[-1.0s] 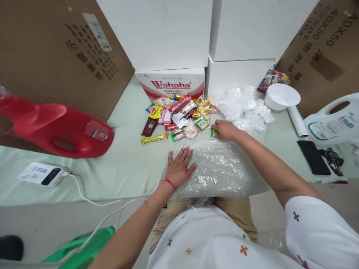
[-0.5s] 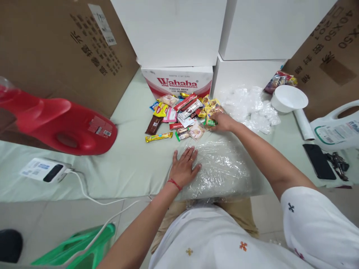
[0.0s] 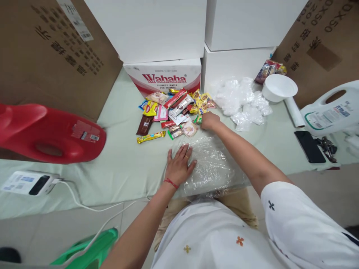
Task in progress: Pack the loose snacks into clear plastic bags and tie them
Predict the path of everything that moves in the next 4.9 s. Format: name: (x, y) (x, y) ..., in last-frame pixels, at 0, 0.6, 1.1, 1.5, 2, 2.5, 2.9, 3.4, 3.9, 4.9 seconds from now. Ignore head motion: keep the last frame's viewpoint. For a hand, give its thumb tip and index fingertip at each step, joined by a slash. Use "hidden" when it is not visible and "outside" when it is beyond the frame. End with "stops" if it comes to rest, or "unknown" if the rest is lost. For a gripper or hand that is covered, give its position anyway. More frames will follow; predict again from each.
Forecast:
clear plastic sheet: (209, 166) (214, 167) (213, 164) (218, 158) (211, 154) (212, 156) (206, 161) (217, 158) (219, 156) (231, 150)
small green snack packet: (199, 120) (209, 162) (211, 160) (211, 160) (211, 160) (214, 157) (208, 162) (212, 159) (216, 156) (228, 150)
small green snack packet: (199, 120) (209, 162) (211, 161) (211, 161) (211, 161) (214, 157) (208, 162) (211, 158) (215, 156) (225, 150)
left hand: (195, 161)/(193, 148) (195, 160)/(191, 146) (198, 201)/(204, 197) (190, 173)/(190, 176) (179, 155)/(176, 151) (208, 163)/(216, 157) (175, 157)/(179, 155) (206, 156)/(205, 161) (211, 157)/(204, 147) (220, 156)/(216, 147)
right hand: (202, 128)/(204, 119) (217, 166)/(207, 155) (240, 189)/(231, 181) (242, 167)/(237, 168) (224, 136)/(222, 132) (212, 147)/(208, 147) (215, 169)/(204, 168) (211, 167)/(206, 170) (225, 157)/(225, 151) (233, 150)/(225, 151)

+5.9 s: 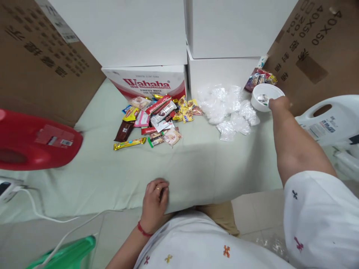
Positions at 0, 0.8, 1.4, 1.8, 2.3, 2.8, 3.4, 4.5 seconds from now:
clear plastic sheet: (241, 132) (265, 101) stops
small green snack packet: (240, 132) (265, 101) stops
clear plastic sheet: hidden (211, 145) (195, 157) (194, 160) (198, 164) (201, 167) (199, 171) (205, 173)
left hand: (166, 188)/(169, 187) (182, 178)/(185, 174) (191, 174)/(187, 171) (193, 185)/(197, 185) (190, 165)/(183, 168) (191, 170)/(187, 171) (190, 165)/(183, 167) (180, 187)/(177, 187)

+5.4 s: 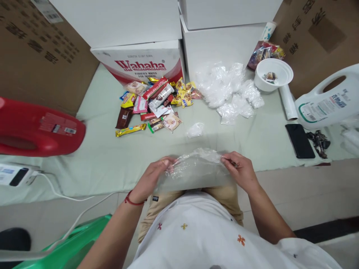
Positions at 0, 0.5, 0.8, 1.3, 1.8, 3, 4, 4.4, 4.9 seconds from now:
clear plastic sheet: (196, 163) (205, 165) (209, 165) (228, 192) (279, 223) hidden hidden hidden hidden
clear plastic sheet: (195, 130) (195, 130) (195, 130) (195, 130) (195, 130) (208, 152) (205, 150) stops
left hand: (168, 161)/(170, 171) (199, 163)/(192, 165) (187, 152)/(181, 154) (231, 191)/(232, 186) (190, 149)/(189, 152) (203, 150)/(203, 156) (197, 147)/(194, 147) (183, 143)/(186, 153) (196, 156)/(191, 156)
right hand: (223, 160)/(220, 161) (228, 163)/(223, 161) (243, 163)/(242, 163) (233, 189)/(230, 187) (271, 179)/(275, 177) (218, 151)/(221, 156) (214, 148)/(212, 144) (212, 159)/(209, 159) (210, 172)/(205, 171)

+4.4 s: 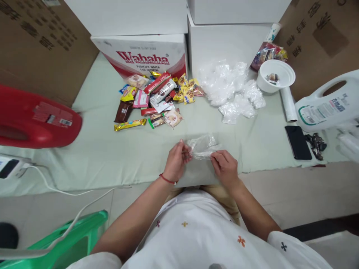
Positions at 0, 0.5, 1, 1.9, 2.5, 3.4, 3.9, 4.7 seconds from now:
clear plastic sheet: (203, 146) (205, 148) (204, 152) (207, 155) (206, 157) (214, 154) (224, 151) (214, 156)
left hand: (186, 139)/(187, 149) (199, 153)/(192, 153) (196, 147)/(195, 159) (178, 141)/(175, 158) (197, 164)/(181, 164) (199, 169)/(193, 153) (188, 134)/(185, 135) (204, 160)/(190, 144)
right hand: (214, 157)/(211, 157) (211, 169)/(207, 168) (210, 159)/(210, 161) (238, 154)/(239, 156) (219, 144)/(217, 145) (232, 146)/(234, 150) (240, 151)/(241, 158) (238, 149)/(238, 154)

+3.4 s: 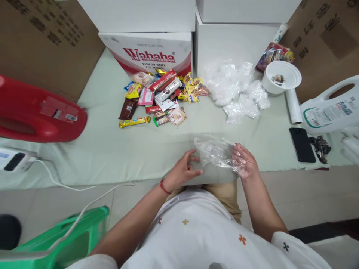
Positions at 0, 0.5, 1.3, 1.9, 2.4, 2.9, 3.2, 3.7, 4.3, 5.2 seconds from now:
clear plastic sheet: (218, 153) (228, 151) (216, 156) (211, 157) (210, 149) (206, 155) (204, 154) (201, 152) (198, 153) (198, 148)
pale pink snack packet: (177, 116) (177, 116) (177, 116) (177, 116) (177, 116) (173, 115) (178, 119) (191, 113) (196, 139) (198, 145)
long red snack bar: (163, 81) (163, 81) (163, 81) (163, 81) (163, 81) (163, 81) (163, 81) (163, 81) (163, 81) (156, 84)
left hand: (203, 168)/(196, 152) (192, 133)/(189, 134) (208, 160)/(194, 143) (180, 148)/(180, 145) (195, 147)/(192, 133) (196, 157)/(192, 140) (195, 157)/(191, 140) (191, 156)/(187, 139) (189, 156)/(179, 135) (188, 156)/(179, 136)
right hand: (237, 146)/(238, 151) (245, 152)/(245, 158) (242, 149)/(241, 154) (241, 144)/(247, 136) (234, 128)/(234, 129) (178, 124)/(176, 108) (184, 124)/(174, 113) (196, 116)/(199, 106) (192, 146)/(188, 131) (156, 77)/(158, 81)

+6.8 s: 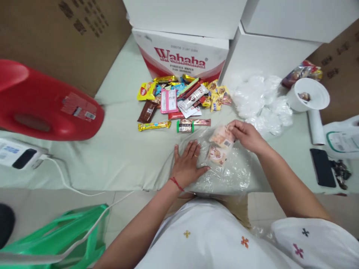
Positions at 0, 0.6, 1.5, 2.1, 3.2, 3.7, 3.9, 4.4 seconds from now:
clear plastic sheet: (220, 164) (224, 165) (223, 152) (222, 151) (217, 155) (228, 159) (224, 155) (229, 158)
pale pink snack packet: (222, 137) (222, 157) (222, 157) (222, 157) (219, 156) (224, 157) (222, 152) (226, 154)
left hand: (208, 167)/(200, 145) (203, 178)/(204, 157) (202, 147)/(199, 148) (201, 141)/(207, 135) (206, 141)/(199, 142) (219, 150)/(222, 152) (222, 154)/(214, 139) (229, 157)/(225, 151)
right hand: (228, 126)/(229, 132) (244, 163)/(240, 159) (252, 160)/(248, 164) (224, 136)/(224, 132) (223, 164)/(213, 160) (228, 169)/(219, 160) (234, 162)/(227, 154) (240, 159)/(239, 157)

